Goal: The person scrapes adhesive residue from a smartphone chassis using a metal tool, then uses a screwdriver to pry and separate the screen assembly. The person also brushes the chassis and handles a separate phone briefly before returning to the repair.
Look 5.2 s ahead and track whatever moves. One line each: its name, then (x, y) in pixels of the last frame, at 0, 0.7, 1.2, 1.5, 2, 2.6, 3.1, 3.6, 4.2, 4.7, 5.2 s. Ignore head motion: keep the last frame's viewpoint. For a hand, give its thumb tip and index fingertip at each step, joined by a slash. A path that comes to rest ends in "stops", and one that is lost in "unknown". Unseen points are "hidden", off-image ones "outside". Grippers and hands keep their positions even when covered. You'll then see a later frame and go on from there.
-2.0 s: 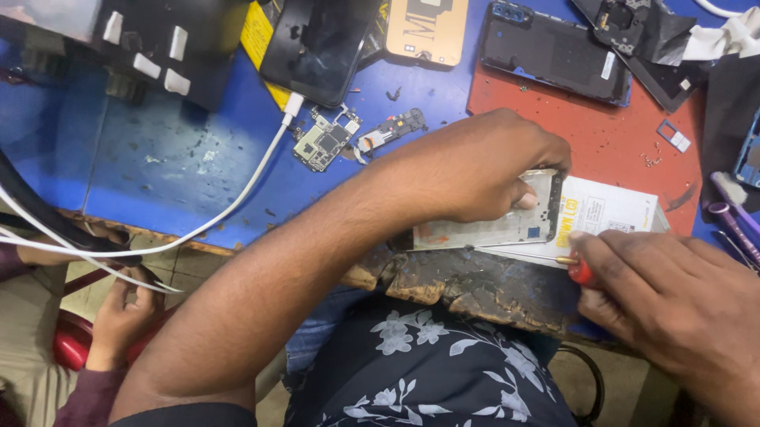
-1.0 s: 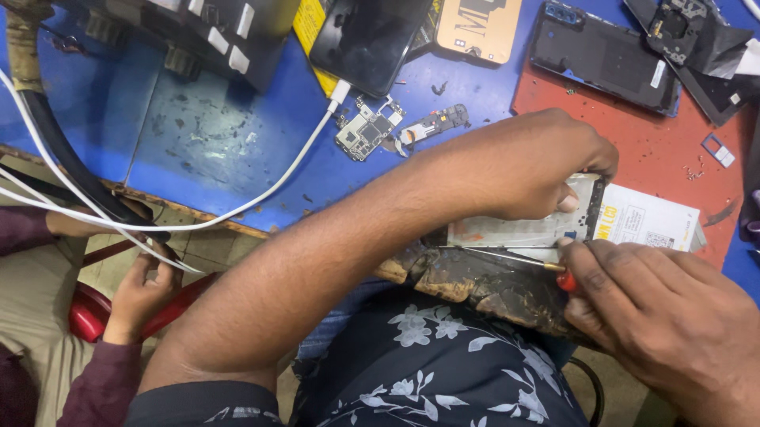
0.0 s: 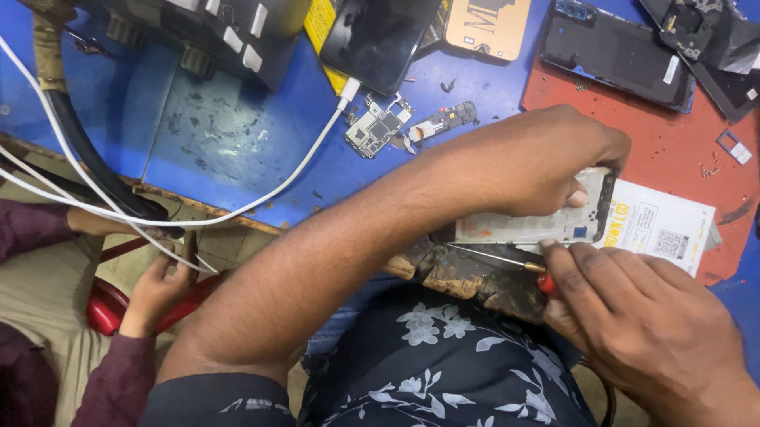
smartphone chassis with silver plate: (532, 222) (567, 146) (596, 194) (578, 191) (563, 180) (553, 173) (540, 173) (547, 179) (553, 183) (551, 200) (517, 183)
red rotary tool with metal shaft: (547, 282) (644, 309) (701, 341) (714, 345) (675, 335) (671, 334) (650, 334) (638, 336) (613, 332) (639, 325) (658, 316)
left hand: (582, 198)/(607, 170) (616, 75)/(629, 33) (613, 102)/(657, 110) (608, 47)/(644, 83) (569, 30)/(624, 52) (486, 26)/(628, 36) (466, 34)/(606, 22) (478, 37)/(617, 26) (469, 31)/(612, 8) (438, 69)/(577, 11) (379, 105)/(519, 21)
right hand: (550, 302)/(556, 246) (644, 352)/(672, 291) (698, 379)/(725, 320) (703, 369)/(736, 310) (657, 368)/(690, 307) (662, 346)/(699, 302) (629, 352)/(673, 302) (615, 366)/(658, 305) (591, 367)/(634, 300) (607, 346)/(636, 288) (624, 333)/(657, 276)

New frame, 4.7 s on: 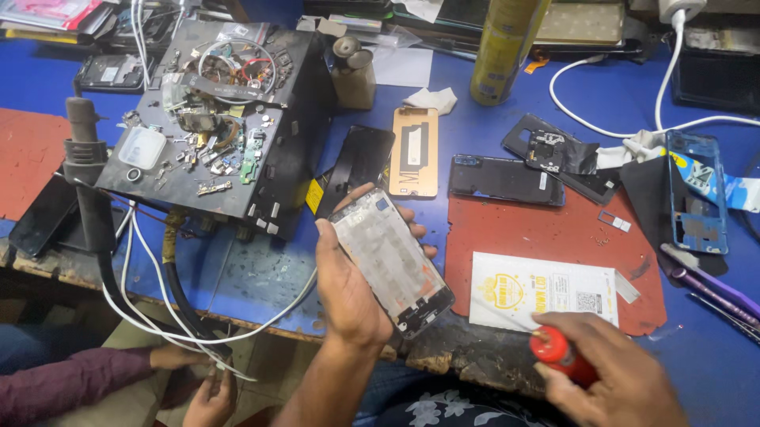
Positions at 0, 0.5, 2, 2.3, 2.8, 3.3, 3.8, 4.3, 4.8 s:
smartphone chassis with silver plate: (391, 261) (380, 258) (378, 256) (381, 256) (386, 258) (377, 256) (366, 255) (355, 261) (358, 267)
red rotary tool with metal shaft: (555, 349) (581, 343) (508, 348) (508, 349) (502, 356) (496, 358) (494, 362) (487, 366) (481, 367)
left hand: (314, 221)/(370, 187) (301, 238)/(357, 194) (312, 226)/(387, 207) (317, 226)/(388, 202) (322, 230)/(388, 205) (306, 231)/(379, 203) (286, 250)/(372, 212) (269, 278)/(347, 215) (267, 288)/(355, 225)
right hand: (540, 373)/(541, 319) (562, 364)/(568, 310) (511, 376)/(508, 319) (511, 379)/(508, 319) (505, 387)/(497, 323) (503, 394)/(495, 328) (493, 390)/(489, 332) (488, 391)/(484, 336) (475, 399)/(476, 337)

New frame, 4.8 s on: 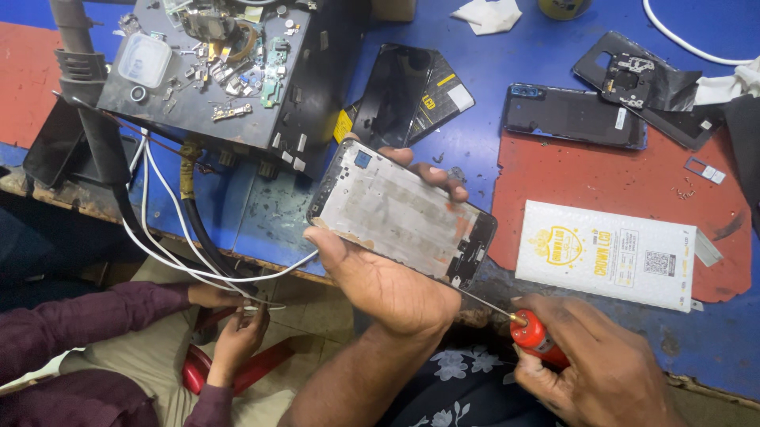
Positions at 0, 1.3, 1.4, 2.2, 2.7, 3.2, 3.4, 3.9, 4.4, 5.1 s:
smartphone chassis with silver plate: (403, 215) (409, 222) (409, 223) (426, 232) (428, 228) (445, 222) (445, 221) (470, 241) stops
red rotary tool with metal shaft: (531, 332) (522, 332) (522, 332) (514, 333) (517, 331) (563, 327) (571, 328) (563, 327) (556, 328) (549, 328)
left hand: (297, 234)/(401, 164) (305, 246)/(366, 148) (306, 246)/(369, 149) (324, 258)/(392, 155) (331, 251)/(392, 154) (358, 272)/(386, 148) (363, 280)/(384, 148) (422, 292)/(425, 171) (436, 293)/(428, 177) (438, 296)/(430, 181)
right hand: (520, 363)/(528, 299) (508, 362)/(516, 297) (509, 363)/(514, 298) (505, 364)/(507, 302) (507, 363)/(508, 299) (544, 356)/(550, 291) (561, 356)/(567, 296) (560, 350)/(568, 291) (548, 350)/(561, 295) (539, 353)/(551, 296)

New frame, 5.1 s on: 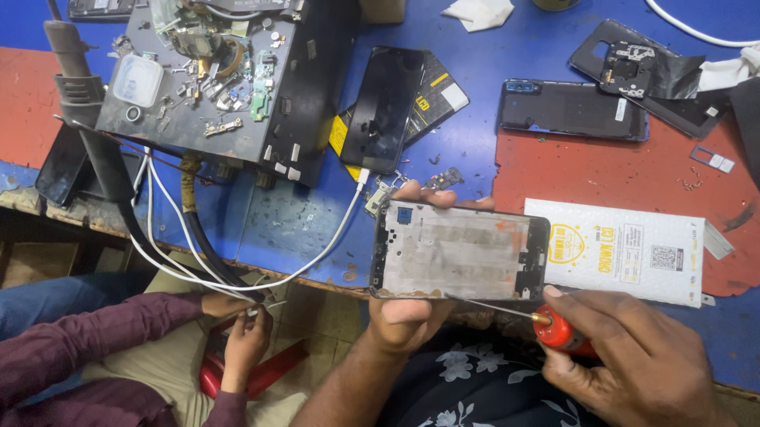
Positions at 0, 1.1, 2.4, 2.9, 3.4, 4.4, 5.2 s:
smartphone chassis with silver plate: (460, 250) (466, 264) (457, 237) (448, 227) (428, 218) (459, 316) (477, 328)
red rotary tool with metal shaft: (556, 329) (534, 336) (547, 343) (544, 353) (542, 361) (686, 317) (632, 299)
left hand: (422, 307)/(416, 184) (443, 325)/(424, 203) (490, 310)/(408, 214) (496, 297)/(405, 224) (487, 278)/(389, 230) (392, 266)/(481, 210) (432, 273)/(523, 252)
right hand: (547, 354)/(557, 295) (530, 349)/(532, 297) (533, 364)/(543, 304) (529, 373)/(534, 312) (534, 395)/(519, 332) (662, 330)/(684, 272) (617, 322)/(632, 267)

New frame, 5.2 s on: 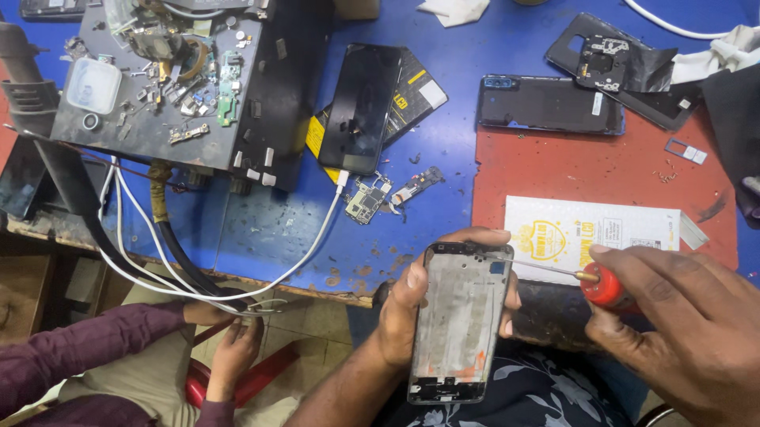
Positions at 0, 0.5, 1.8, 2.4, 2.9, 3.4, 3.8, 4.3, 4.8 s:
smartphone chassis with silver plate: (460, 323) (462, 322) (437, 326) (421, 330) (415, 341) (423, 335) (440, 321) (417, 240) (436, 229)
red rotary tool with metal shaft: (603, 286) (608, 284) (650, 293) (660, 298) (658, 316) (630, 322) (582, 325) outside hidden
purple toothbrush: (753, 186) (753, 186) (753, 186) (753, 186) (753, 186) (753, 186) (753, 186) (753, 186) outside
left hand: (414, 269)/(501, 244) (415, 264)/(504, 235) (422, 247)/(515, 270) (445, 261)/(516, 308) (460, 288)/(511, 334) (466, 280)/(521, 328) (472, 259)/(518, 299) (353, 204)/(429, 170) (440, 223)/(444, 179)
right hand: (590, 308)/(603, 255) (590, 313)/(610, 256) (643, 322)/(632, 258) (673, 315)/(636, 262) (675, 320)/(624, 284) (652, 344)/(602, 292) (601, 333)/(566, 289) outside outside

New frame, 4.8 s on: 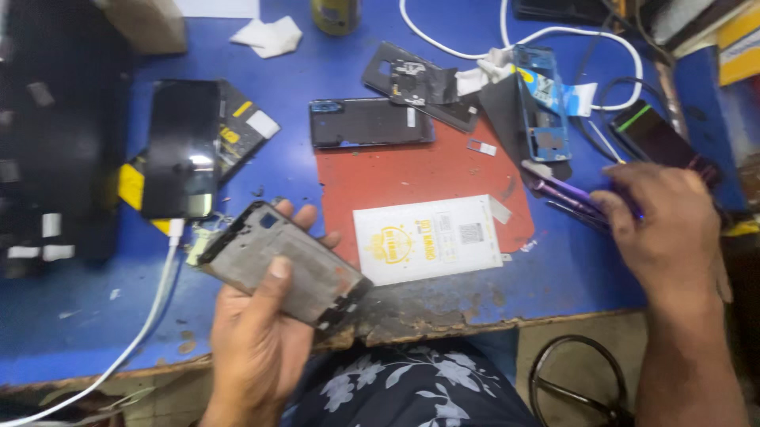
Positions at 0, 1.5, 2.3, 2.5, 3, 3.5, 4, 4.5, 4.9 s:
smartphone chassis with silver plate: (285, 266) (182, 294) (216, 272) (223, 270) (226, 257) (150, 276) (187, 267) (229, 284) (290, 295)
purple toothbrush: (568, 189) (342, 223) (379, 220) (355, 266) (262, 271) (327, 285) (351, 280) (384, 229) (314, 228)
left hand: (283, 260)/(285, 212) (180, 286)/(84, 212) (187, 270)/(115, 189) (197, 266)/(129, 184) (84, 302)/(191, 179) outside/(54, 190) outside/(104, 188) (67, 304)/(175, 189) (164, 298)/(276, 192)
right hand: (598, 194)/(617, 175) (368, 265)/(366, 250) (397, 245)/(417, 242) (378, 252)/(399, 244) (297, 306)/(310, 295) (349, 308)/(366, 300) (363, 298)/(380, 291) (403, 258)/(423, 253) (327, 253)/(349, 249)

